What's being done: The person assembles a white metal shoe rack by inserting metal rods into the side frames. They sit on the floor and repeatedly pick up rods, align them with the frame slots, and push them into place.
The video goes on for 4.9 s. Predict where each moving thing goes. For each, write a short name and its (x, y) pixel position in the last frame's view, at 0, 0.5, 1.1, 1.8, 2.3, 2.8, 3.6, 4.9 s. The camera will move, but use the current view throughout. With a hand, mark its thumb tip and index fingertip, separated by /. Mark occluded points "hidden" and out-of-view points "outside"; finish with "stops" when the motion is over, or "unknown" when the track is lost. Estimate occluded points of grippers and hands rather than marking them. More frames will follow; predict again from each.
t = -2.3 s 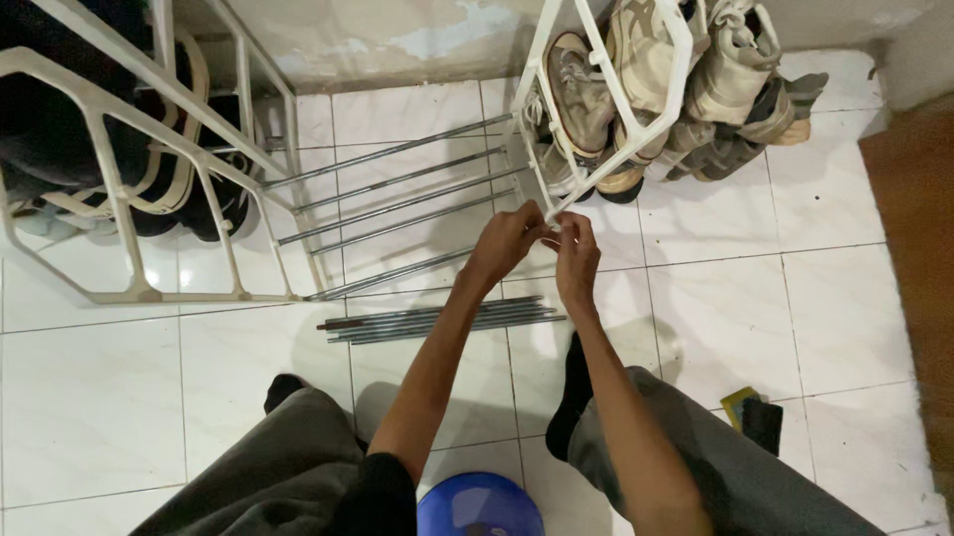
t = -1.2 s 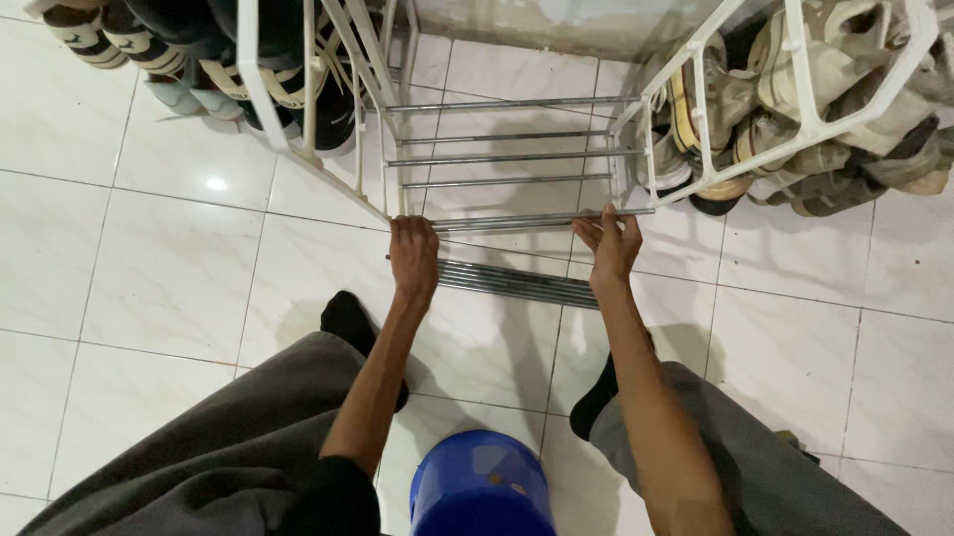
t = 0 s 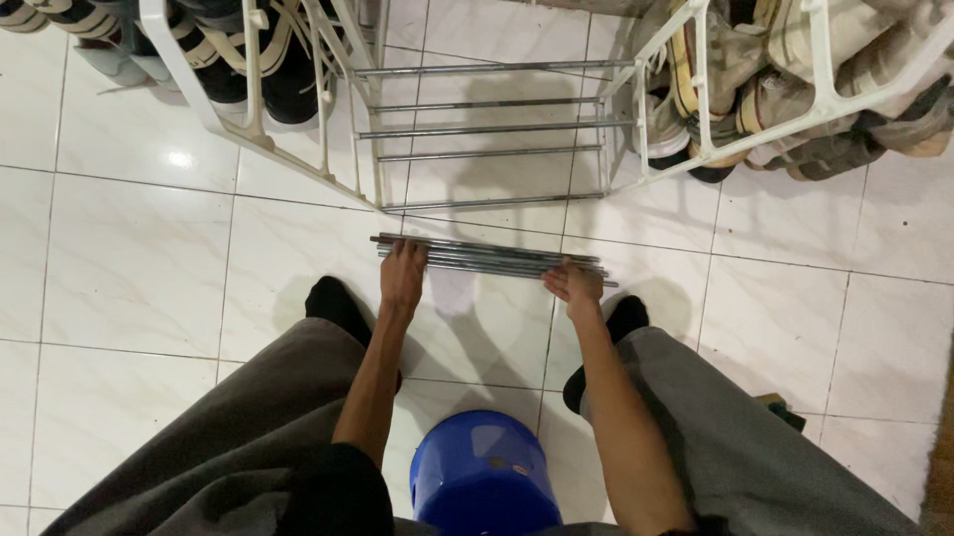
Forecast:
white plastic rack side frame: (268, 74) (268, 74) (268, 74) (263, 60) (253, 56) (249, 49) (228, 33) (268, 57)
thin grey metal rod: (496, 130) (496, 130) (496, 130) (505, 136) (504, 136) (502, 140) (515, 138) (482, 150)
left hand: (418, 259)/(420, 246) (431, 233)/(434, 222) (376, 175)/(342, 124) (377, 184)/(352, 129) (376, 182)/(353, 127) (375, 181)/(350, 130) (371, 184)/(352, 130) (535, 148)/(539, 140)
right hand: (566, 257)/(560, 266) (550, 231)/(550, 244) (409, 144)/(403, 117) (393, 145)/(398, 136) (393, 139)/(409, 140) (377, 149)/(377, 138) (384, 141)/(397, 140) (594, 137)/(607, 118)

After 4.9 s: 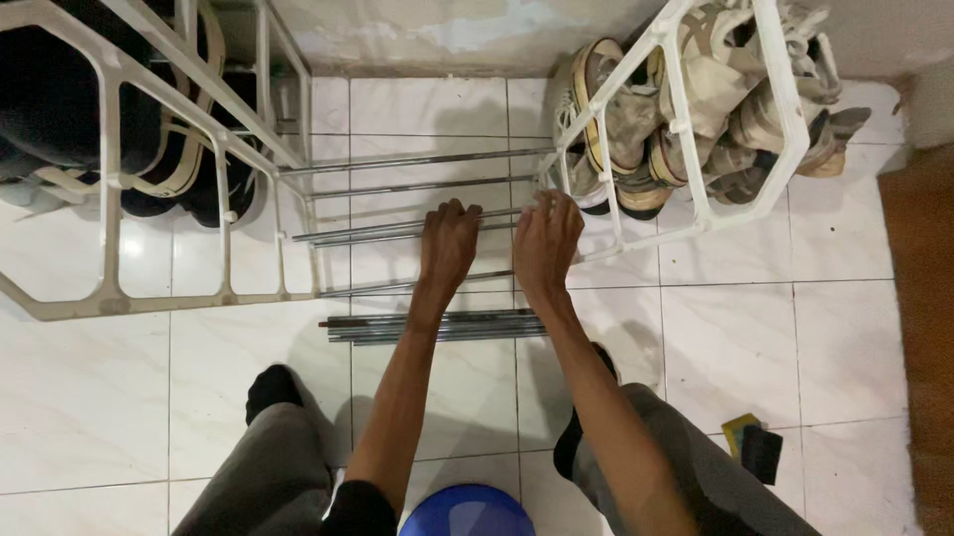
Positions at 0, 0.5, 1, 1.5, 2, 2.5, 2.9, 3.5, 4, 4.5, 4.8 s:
white plastic rack side frame: (678, 134) (688, 148) (679, 150) (682, 151) (673, 152) (679, 152) (672, 159) (676, 157) (666, 156) (680, 154) (678, 156)
thin grey metal rod: (422, 223) (419, 227) (427, 240) (416, 239) (424, 247) (417, 237) (423, 246) (417, 240) (423, 249) (412, 244) (417, 239)
left hand: (473, 220)/(475, 211) (536, 217)/(543, 206) (534, 217)/(535, 219) (545, 220)/(551, 213) stops
right hand: (526, 208)/(535, 191) (563, 229)/(568, 198) (565, 234)/(570, 200) stops

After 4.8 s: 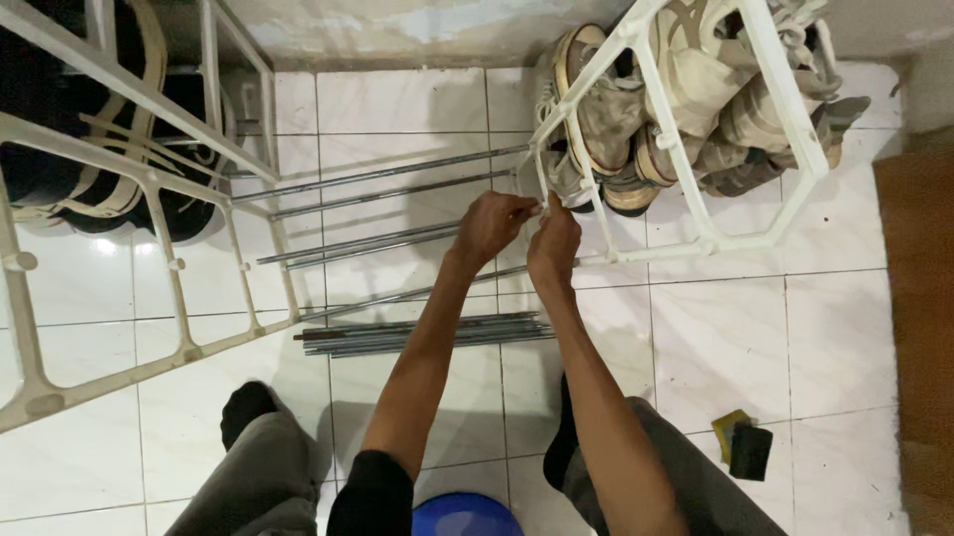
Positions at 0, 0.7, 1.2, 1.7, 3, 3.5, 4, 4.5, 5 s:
white plastic rack side frame: (674, 140) (663, 138) (670, 147) (666, 142) (604, 213) stops
thin grey metal rod: (395, 237) (398, 249) (387, 228) (403, 266) (373, 298) (418, 321) (417, 320) hidden hidden
left hand: (531, 212)/(535, 208) (530, 216)/(535, 206) (532, 213)/(536, 206) (510, 207)/(514, 210) (489, 268)/(484, 262) (401, 319)/(403, 315) (403, 321)/(405, 318) (384, 322)/(392, 304) (399, 328)/(385, 289)
right hand: (551, 228)/(553, 193) (546, 226)/(551, 191) (549, 227)/(553, 193) (546, 227)/(551, 194) (507, 274)/(511, 255) (526, 313)/(528, 301) (472, 319)/(472, 314) (478, 317)/(475, 307) (449, 337)/(446, 301)

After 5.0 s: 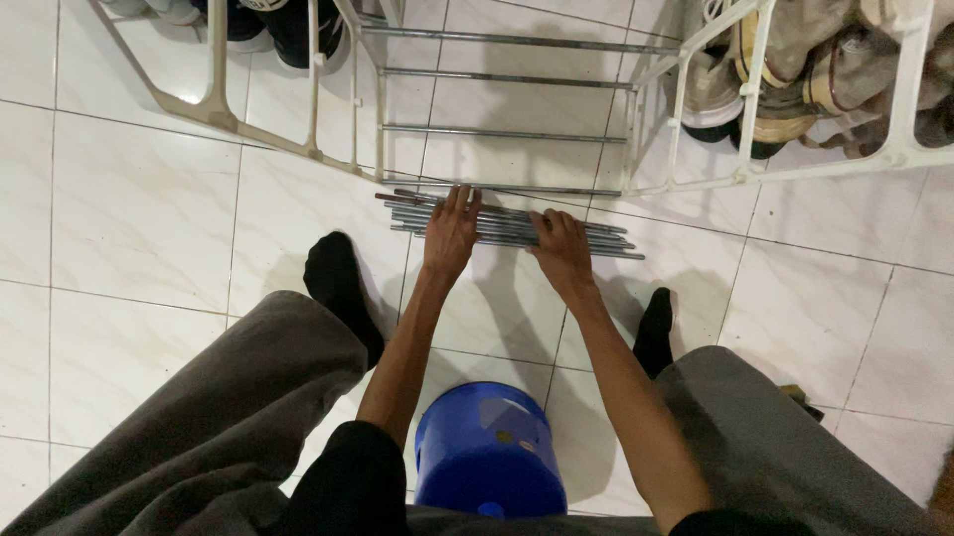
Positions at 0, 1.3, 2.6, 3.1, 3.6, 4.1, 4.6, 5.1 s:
white plastic rack side frame: (238, 37) outside outside outside outside outside outside outside
thin grey metal rod: (519, 40) (520, 21) (528, 53) (528, 47) (534, 54) (533, 48) (538, 46) (543, 50)
left hand: (478, 232)/(476, 188) (378, 57)/(348, 4) (390, 87)/(371, 24) (388, 83)/(363, 18) (385, 79)/(361, 14) (392, 82)/(366, 20) stops
right hand: (526, 251)/(533, 214) (420, 46)/(422, 2) (394, 25)/(409, 31) (388, 31)/(390, 21) (393, 26)/(397, 24) (401, 34)/(390, 9) (395, 21)/(404, 27) (403, 35)/(415, 35)

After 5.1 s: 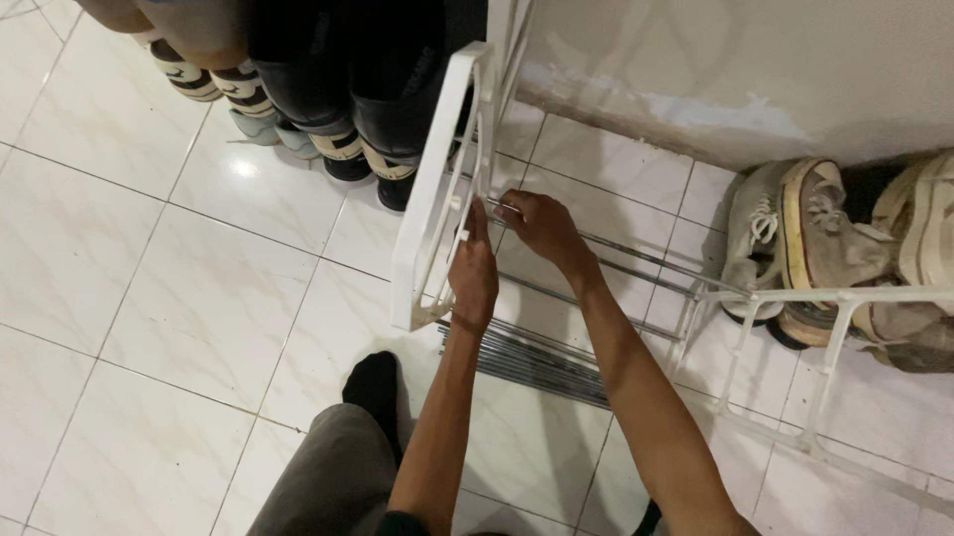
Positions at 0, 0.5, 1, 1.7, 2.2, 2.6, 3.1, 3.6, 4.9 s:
white plastic rack side frame: (444, 201) (439, 231) stops
white plastic rack side frame: (835, 375) (835, 375) outside outside outside (930, 381) (923, 390) outside (863, 371)
thin grey metal rod: (614, 246) (625, 247) (641, 245) (627, 247) (617, 250) (624, 253) (654, 269) (643, 281) (612, 393)
left hand: (476, 249)/(473, 199) (517, 253)/(526, 220) (652, 277)/(670, 252) (711, 291)/(712, 284) (704, 286)/(695, 284) (708, 290)/(704, 287) (739, 295)/(727, 290) (721, 309)/(731, 303) (598, 375)/(610, 366)
right hand: (497, 212)/(504, 210) (573, 231)/(580, 227) (707, 280)/(717, 282) (734, 295)/(734, 291) (736, 296)/(736, 289) (737, 297)/(733, 291) (734, 299)/(733, 294) (741, 319)/(759, 304) (640, 393)/(644, 373)

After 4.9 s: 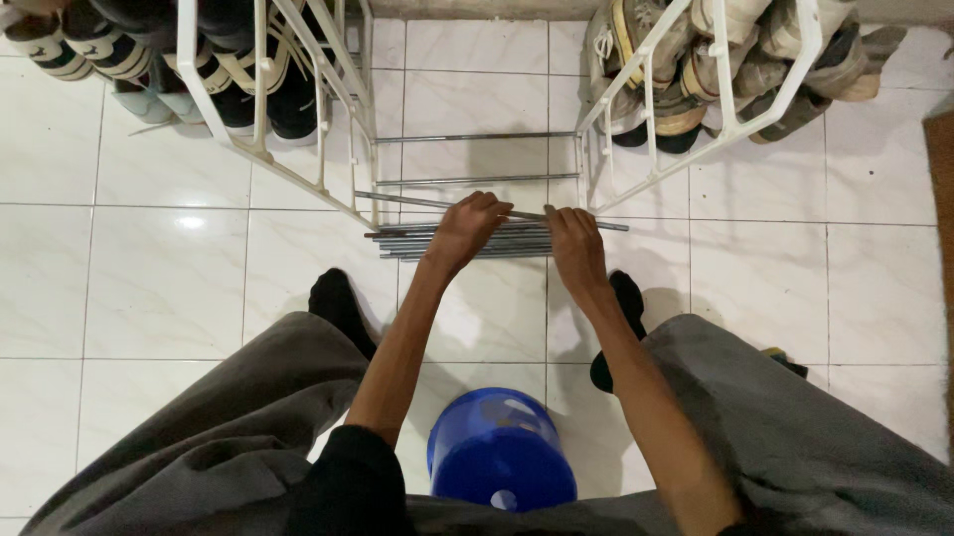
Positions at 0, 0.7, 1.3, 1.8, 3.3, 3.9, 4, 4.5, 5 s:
white plastic rack side frame: (276, 89) (276, 89) (276, 89) (276, 89) (279, 62) (262, 65) (270, 62) (280, 63) (287, 63)
thin grey metal rod: (492, 210) (484, 255) stops
left hand: (501, 220)/(508, 209) (461, 262)/(468, 252) (450, 264)/(458, 245) (447, 252)/(452, 232) (377, 222)/(372, 214) stops
right hand: (549, 229)/(546, 211) (535, 260)/(535, 255) (528, 254)/(529, 245) (516, 244)/(518, 224) (388, 224)/(384, 221) stops

